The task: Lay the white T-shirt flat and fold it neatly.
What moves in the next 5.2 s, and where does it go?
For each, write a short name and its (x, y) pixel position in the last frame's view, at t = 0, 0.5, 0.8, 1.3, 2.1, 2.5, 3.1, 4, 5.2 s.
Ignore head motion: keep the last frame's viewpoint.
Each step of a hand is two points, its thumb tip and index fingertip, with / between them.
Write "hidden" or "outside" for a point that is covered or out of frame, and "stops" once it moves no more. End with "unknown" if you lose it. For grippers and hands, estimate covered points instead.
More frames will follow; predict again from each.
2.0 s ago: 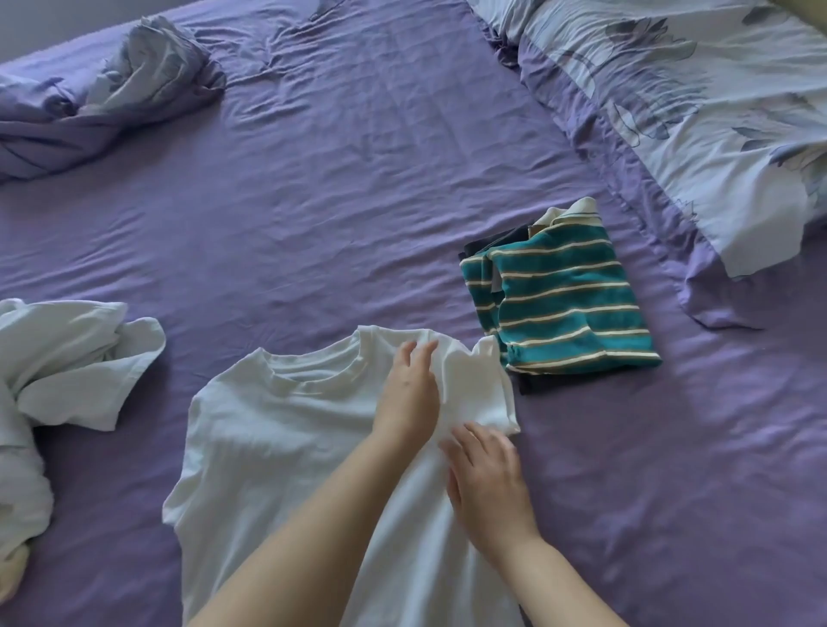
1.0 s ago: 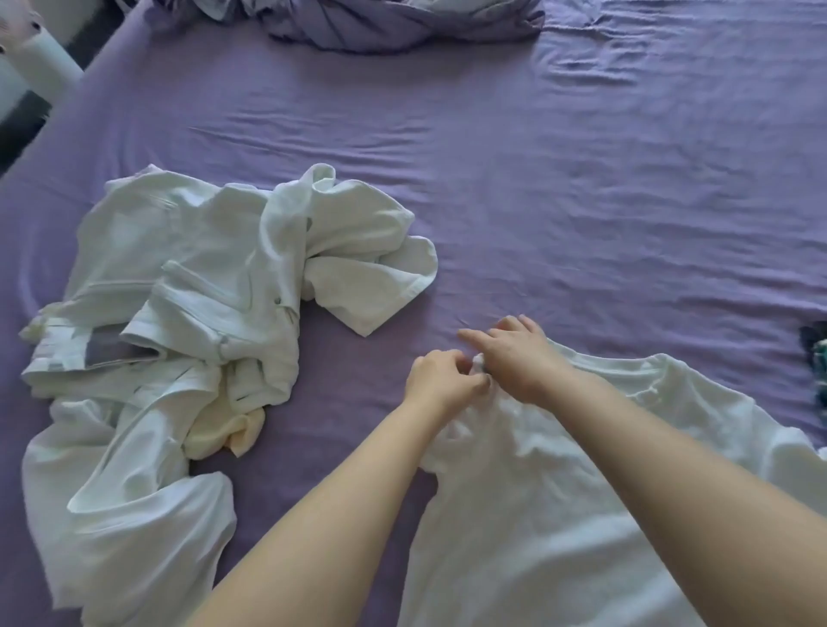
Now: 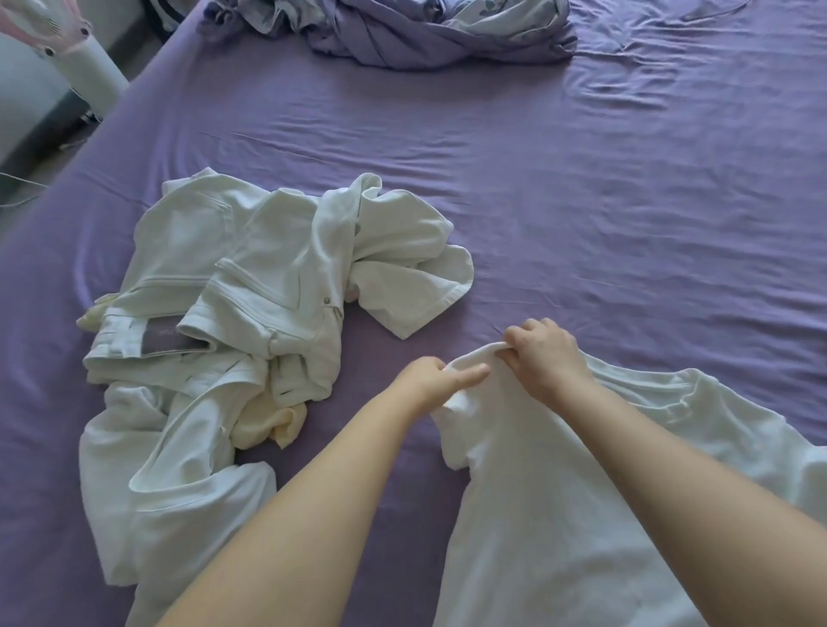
white crew-neck T-shirt: (620, 549) (619, 549) (639, 561) (639, 589) (642, 603) (645, 618) outside outside outside
left hand: (488, 370)/(458, 385) (434, 365)/(427, 365) (446, 388)/(418, 398) (469, 505)/(463, 511) (457, 597)/(444, 619) outside outside outside outside
right hand: (497, 341)/(509, 338) (502, 354)/(507, 341) (477, 459)/(490, 415) (485, 468)/(432, 465) (461, 616)/(469, 564) outside outside outside outside

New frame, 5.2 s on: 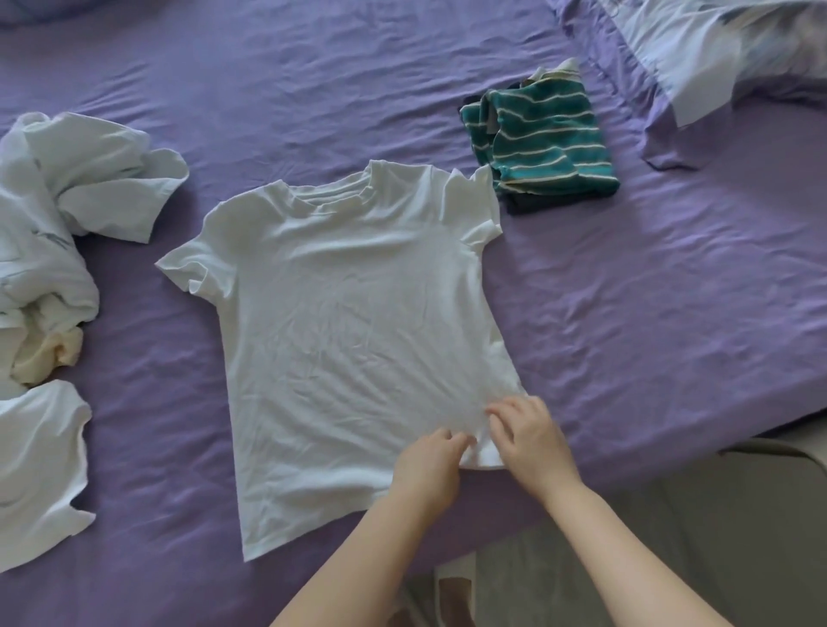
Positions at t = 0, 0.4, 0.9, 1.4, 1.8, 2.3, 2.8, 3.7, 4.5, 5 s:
white crew-neck T-shirt: (362, 336) (364, 338) (357, 329) (354, 291) (360, 264) (362, 250) (355, 286) (358, 301) (330, 298) (341, 288)
left hand: (447, 460)/(472, 436) (459, 381)/(467, 368) (451, 329)/(465, 276) (454, 223)/(461, 200) (474, 178)/(481, 155) (454, 164)/(457, 162) (430, 199)/(444, 189) (295, 246)/(265, 215) (211, 279)/(183, 270) (202, 271)/(191, 268)
right hand: (493, 422)/(488, 415) (516, 389)/(500, 357) (489, 296)/(495, 260) (475, 231)/(495, 216) (479, 223)/(490, 203) (453, 244)/(454, 228) (440, 251)/(440, 252) (371, 271)/(370, 233) (163, 246)/(157, 246) (177, 216)/(172, 214)

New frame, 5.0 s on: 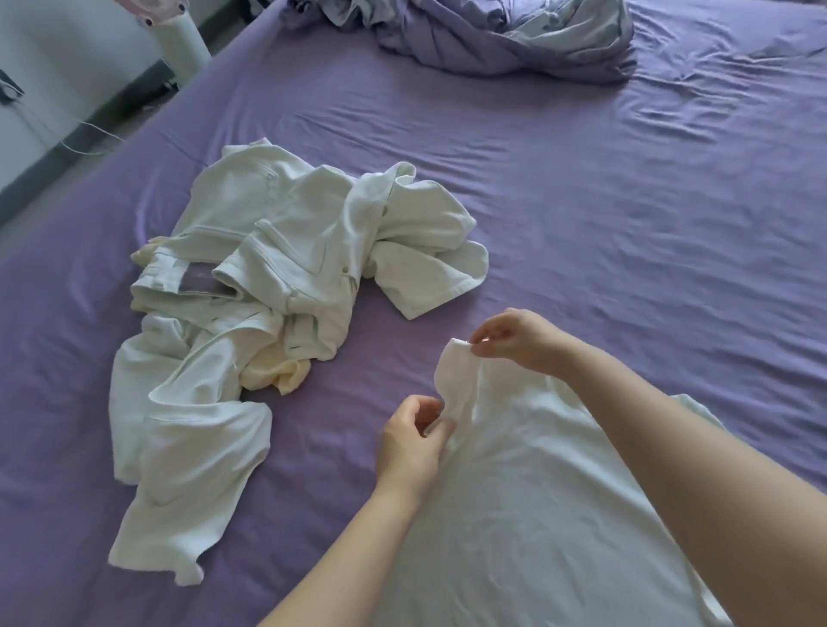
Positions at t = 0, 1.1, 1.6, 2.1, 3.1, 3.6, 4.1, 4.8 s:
white crew-neck T-shirt: (575, 537) (548, 571) (548, 571) (557, 570) (567, 546) (579, 537) (589, 536) (613, 491)
left hand: (453, 415)/(446, 406) (505, 459)/(500, 374) outside outside (496, 540)/(500, 555) (493, 609)/(512, 545) (523, 487)/(546, 469) (540, 359)/(586, 337)
right hand: (469, 347)/(468, 346) (586, 476)/(589, 427) outside outside (665, 607)/(654, 587) outside/(621, 581) (689, 597)/(660, 535) (725, 434)/(702, 393)

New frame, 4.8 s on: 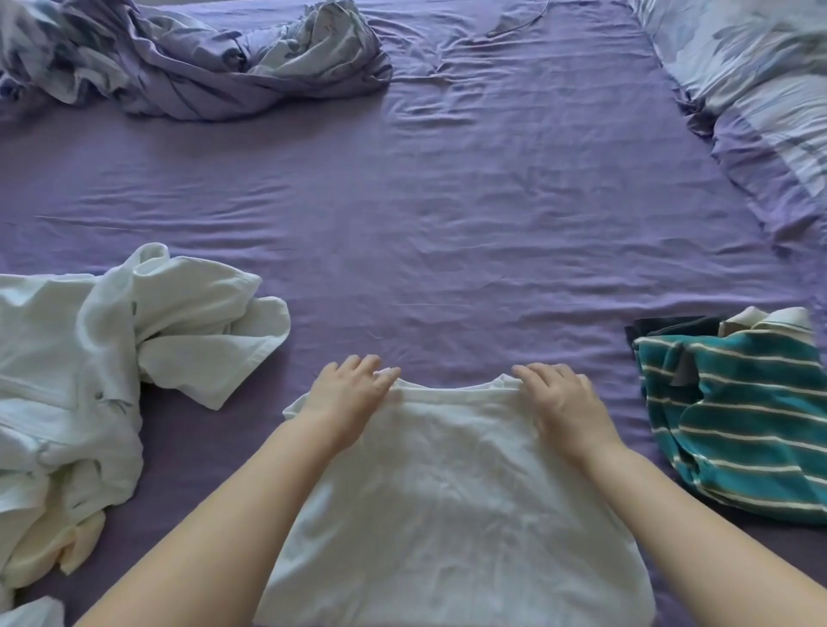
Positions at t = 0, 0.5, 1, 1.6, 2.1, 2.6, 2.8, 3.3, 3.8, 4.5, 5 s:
white crew-neck T-shirt: (455, 511) (452, 510) (452, 510) (452, 510) (433, 508) (387, 505) (387, 509) (381, 509) (356, 510) (369, 502) (427, 515)
left hand: (360, 399)/(400, 356) (448, 492)/(439, 445) (435, 449)/(417, 388) outside/(536, 539) (556, 550)/(524, 483) (347, 559)/(337, 559) (358, 529)/(336, 524) (333, 543)/(333, 539) (280, 581)/(265, 590) (335, 482)/(304, 479) (384, 461)/(380, 456)
right hand: (542, 401)/(516, 368) (492, 455)/(492, 436) (488, 465)/(497, 406) (581, 568)/(583, 518) (559, 503)/(544, 444) (426, 483)/(388, 456) (395, 451)/(348, 431) (408, 429)/(393, 416) (310, 415)/(278, 367) (410, 484)/(422, 434) (474, 479)/(484, 429)

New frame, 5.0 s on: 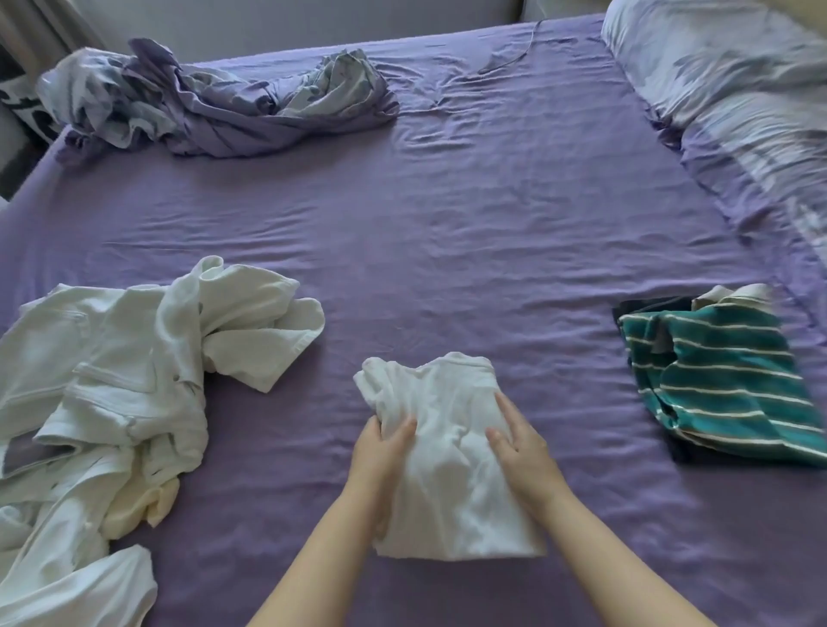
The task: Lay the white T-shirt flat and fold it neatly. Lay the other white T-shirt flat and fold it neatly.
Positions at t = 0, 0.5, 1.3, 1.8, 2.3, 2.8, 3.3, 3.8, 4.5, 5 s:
white crew-neck T-shirt: (450, 459) (668, 364) (743, 367) (733, 377) stops
white V-neck T-shirt: (71, 575) (71, 575) (71, 575) (71, 575) (71, 575) (71, 575) (122, 604) (128, 547) hidden hidden
left hand: (413, 416)/(409, 415) (616, 314)/(610, 308) (739, 359)/(718, 307) (705, 372)/(675, 321) (516, 438)/(489, 411) (249, 471)/(238, 449) (59, 547)/(13, 538) outside unknown
right hand: (487, 429)/(493, 391) (717, 334)/(705, 312) (761, 361)/(789, 320) (721, 365)/(746, 329) (600, 389)/(614, 359) (302, 432)/(321, 388) (79, 540)/(105, 504) outside unknown

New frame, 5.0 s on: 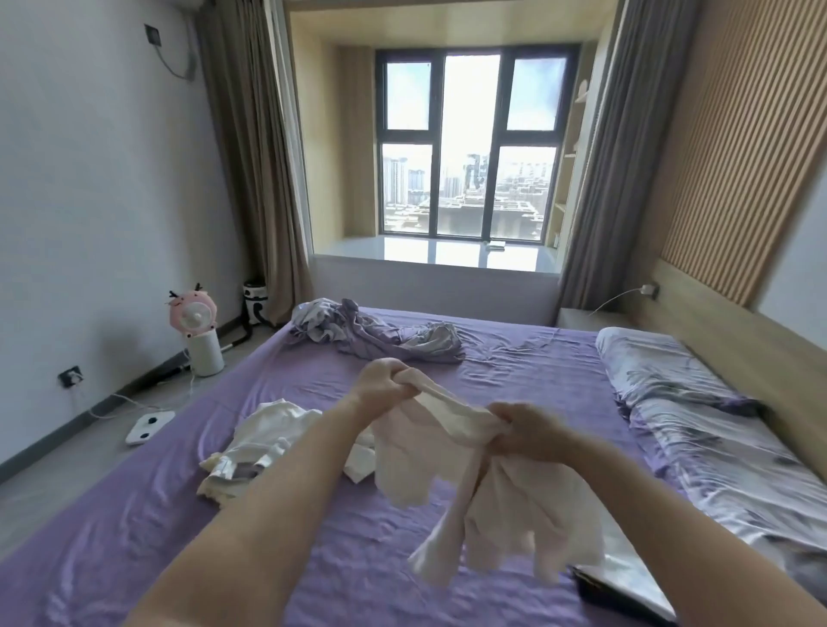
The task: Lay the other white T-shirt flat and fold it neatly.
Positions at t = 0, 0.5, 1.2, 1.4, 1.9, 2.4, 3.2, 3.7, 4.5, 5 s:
white V-neck T-shirt: (498, 491) (404, 503) (329, 518) (334, 527) (336, 538) (335, 552) (397, 619) (426, 597) (431, 620) (433, 618)
left hand: (417, 390)/(416, 383) (375, 355)/(352, 355) (258, 343)/(264, 347) (264, 342)/(262, 347) (276, 322)/(258, 341) (288, 328)/(269, 347) (377, 440)/(356, 447) (396, 460)/(397, 463) (448, 495)/(459, 493) (492, 502)/(492, 505)
right hand: (488, 446)/(484, 425) (503, 450)/(502, 434) (398, 402)/(411, 411) (395, 415)/(400, 434) (427, 411)/(455, 429) (422, 395)/(470, 430) (445, 483)/(482, 494) (477, 476)/(486, 491) (481, 517)/(485, 514) (517, 532)/(526, 539)

